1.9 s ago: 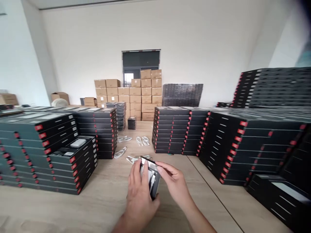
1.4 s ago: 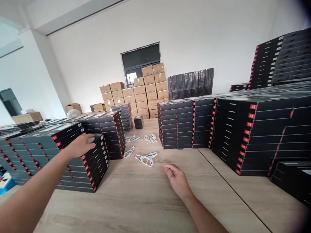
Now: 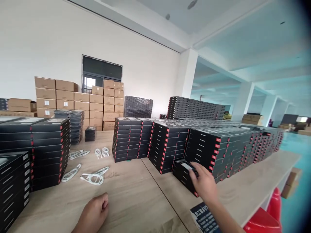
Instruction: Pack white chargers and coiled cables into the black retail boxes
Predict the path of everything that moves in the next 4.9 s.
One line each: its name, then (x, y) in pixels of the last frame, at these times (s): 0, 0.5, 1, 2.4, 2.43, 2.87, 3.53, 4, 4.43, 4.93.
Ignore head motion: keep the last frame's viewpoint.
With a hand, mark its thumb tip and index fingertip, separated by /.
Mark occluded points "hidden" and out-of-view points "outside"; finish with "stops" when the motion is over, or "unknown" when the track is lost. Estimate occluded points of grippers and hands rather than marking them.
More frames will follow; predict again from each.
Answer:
black retail box: (187, 170) (143, 179) (88, 187) (82, 200) (83, 200) (36, 225) (34, 231) stops
clear tray with white charger: hidden hidden hidden hidden hidden (116, 196) (99, 213) (98, 227) stops
coiled white cable: (93, 179) (93, 179) (93, 179) (93, 179) (93, 179) (93, 179) (94, 184) (95, 189) (104, 190) (100, 194)
left hand: (104, 206)/(101, 210) (108, 185)/(115, 194) (86, 175)/(81, 170) (90, 207)/(100, 175) (91, 207)/(101, 175) (55, 225)/(61, 193) (106, 207)/(106, 198) (95, 183)/(97, 192) (106, 191)/(108, 189) (100, 199)/(102, 194)
right hand: (185, 172)/(184, 166) (151, 197)/(145, 187) (95, 200)/(94, 185) (102, 190)/(100, 194) (101, 192)/(101, 194) (121, 175)/(121, 179) unknown

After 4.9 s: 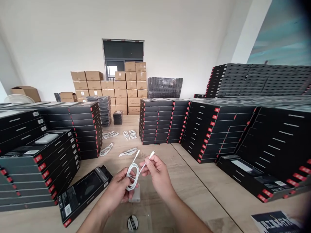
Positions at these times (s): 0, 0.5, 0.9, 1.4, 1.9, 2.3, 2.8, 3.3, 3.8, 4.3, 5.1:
coiled white cable: (133, 175) (132, 172) (138, 181) (138, 182) (138, 178) (135, 175) (134, 180) (134, 176) (135, 182) (133, 182) (156, 172)
left hand: (134, 181)/(135, 176) (131, 174)/(131, 178) (132, 178)/(133, 183) (140, 186)/(142, 188) (139, 178)/(140, 181) (138, 177)/(138, 178) (136, 179)/(138, 180) (133, 179)/(134, 181) (134, 182)/(136, 180) (135, 184)/(139, 182) (130, 181)/(124, 190)
right hand: (145, 158)/(145, 161) (150, 156)/(150, 148) (144, 183)/(144, 186) (142, 168)/(141, 174) (140, 173)/(137, 174) (137, 170)/(138, 167) (136, 171)/(135, 173) (143, 165)/(139, 171) (142, 171)/(135, 171) (139, 172)/(136, 175) (159, 151)/(154, 161)

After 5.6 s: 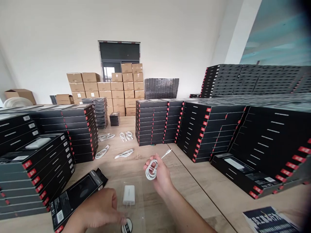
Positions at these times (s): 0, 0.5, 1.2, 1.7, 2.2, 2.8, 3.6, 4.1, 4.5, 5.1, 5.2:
clear tray with white charger: (128, 207) (130, 168) (123, 165) (125, 167) (125, 169) (126, 166) (120, 173) (120, 173) (122, 174) (126, 179) (126, 179)
coiled white cable: (152, 170) (144, 169) (132, 170) (132, 178) (131, 179) (129, 175) (126, 183) (127, 183) (129, 184) (131, 191) (130, 192)
left hand: (123, 214)/(116, 208) (131, 173)/(125, 168) (125, 168)/(121, 165) (129, 172)/(127, 169) (127, 172)/(122, 171) (131, 177)/(124, 166) (121, 170)/(122, 167) (125, 168)/(122, 161) (128, 170)/(125, 161) (132, 176)/(128, 164) (131, 177)/(128, 166)
right hand: (154, 153)/(151, 159) (151, 156)/(144, 157) (145, 163)/(133, 155) (136, 170)/(132, 160) (135, 174)/(133, 163) (136, 167)/(133, 160) (134, 167)/(133, 169) (133, 166)/(133, 170) (134, 165)/(133, 156) (136, 168)/(132, 165) (135, 169)/(131, 166)

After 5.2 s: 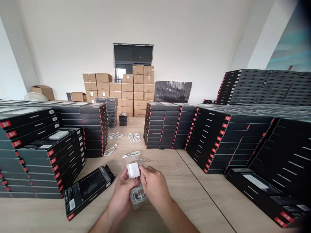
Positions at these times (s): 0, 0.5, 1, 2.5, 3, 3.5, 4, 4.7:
black retail box: (89, 190) (89, 190) (89, 190) (89, 190) (101, 185) (107, 182) (107, 182) (119, 180)
clear tray with white charger: (136, 180) (129, 176) (129, 178) (141, 184) (139, 161) (139, 161) (138, 160) (141, 170)
coiled white cable: (138, 194) (132, 189) (133, 190) (136, 194) (129, 163) (130, 165) (129, 164) (132, 175)
left hand: (141, 179)/(137, 167) (131, 175)/(127, 161) (130, 178)/(128, 163) (126, 175)/(121, 159) (118, 186)/(118, 164) (122, 178)/(122, 155) (122, 181)/(121, 157) (132, 188)/(132, 159)
right hand: (143, 171)/(139, 168) (141, 182)/(134, 161) (140, 173)/(133, 162) (150, 165)/(148, 162) (154, 163)/(155, 153) (153, 162)/(155, 152) (152, 163)/(155, 152) (148, 172)/(146, 163)

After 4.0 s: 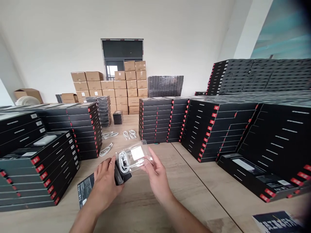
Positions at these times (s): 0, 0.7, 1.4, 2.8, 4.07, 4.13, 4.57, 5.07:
black retail box: (101, 183) (113, 179) (131, 182) (134, 178) (41, 133) (42, 133) (44, 133) (37, 137)
clear tray with white charger: (133, 157) (136, 166) (139, 161) (133, 180) hidden hidden hidden hidden
coiled white cable: (124, 162) (126, 172) hidden hidden hidden hidden hidden hidden
left hand: (119, 179)/(116, 155) (127, 186)/(126, 157) (128, 174)/(116, 151) (123, 170)/(127, 164) (45, 141)/(49, 126) (40, 143)/(46, 130) (12, 158)/(54, 143) unknown
right hand: (147, 159)/(149, 147) (142, 168)/(141, 159) (149, 157)/(143, 153) (142, 165)/(139, 165) (141, 168)/(135, 167) (141, 168)/(135, 168) (142, 169)/(135, 170) (143, 172)/(135, 172)

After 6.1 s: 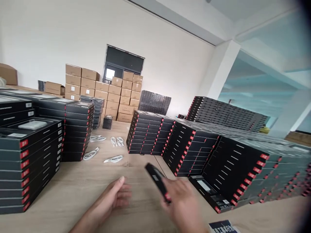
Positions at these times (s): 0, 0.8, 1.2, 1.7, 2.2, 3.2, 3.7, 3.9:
black retail box: (159, 183) (105, 173) (109, 184) (109, 181) (100, 183) (58, 203) stops
clear tray with white charger: hidden hidden hidden hidden (124, 174) (120, 196) stops
coiled white cable: (114, 159) (114, 159) (114, 159) (114, 159) (114, 159) (118, 158) (118, 158) (108, 168)
left hand: (123, 176)/(128, 180) (112, 168)/(99, 151) (108, 199)/(127, 170) (109, 191)/(122, 166) (104, 191)/(113, 164) (118, 189)/(126, 177) (110, 169)/(114, 165) (110, 165)/(113, 165)
right hand: (164, 197)/(159, 181) (113, 190)/(115, 169) (122, 190)/(119, 171) (129, 182)/(122, 174) (135, 170)/(137, 171) (121, 161)/(118, 162) (119, 161)/(119, 162) (113, 176)/(113, 175)

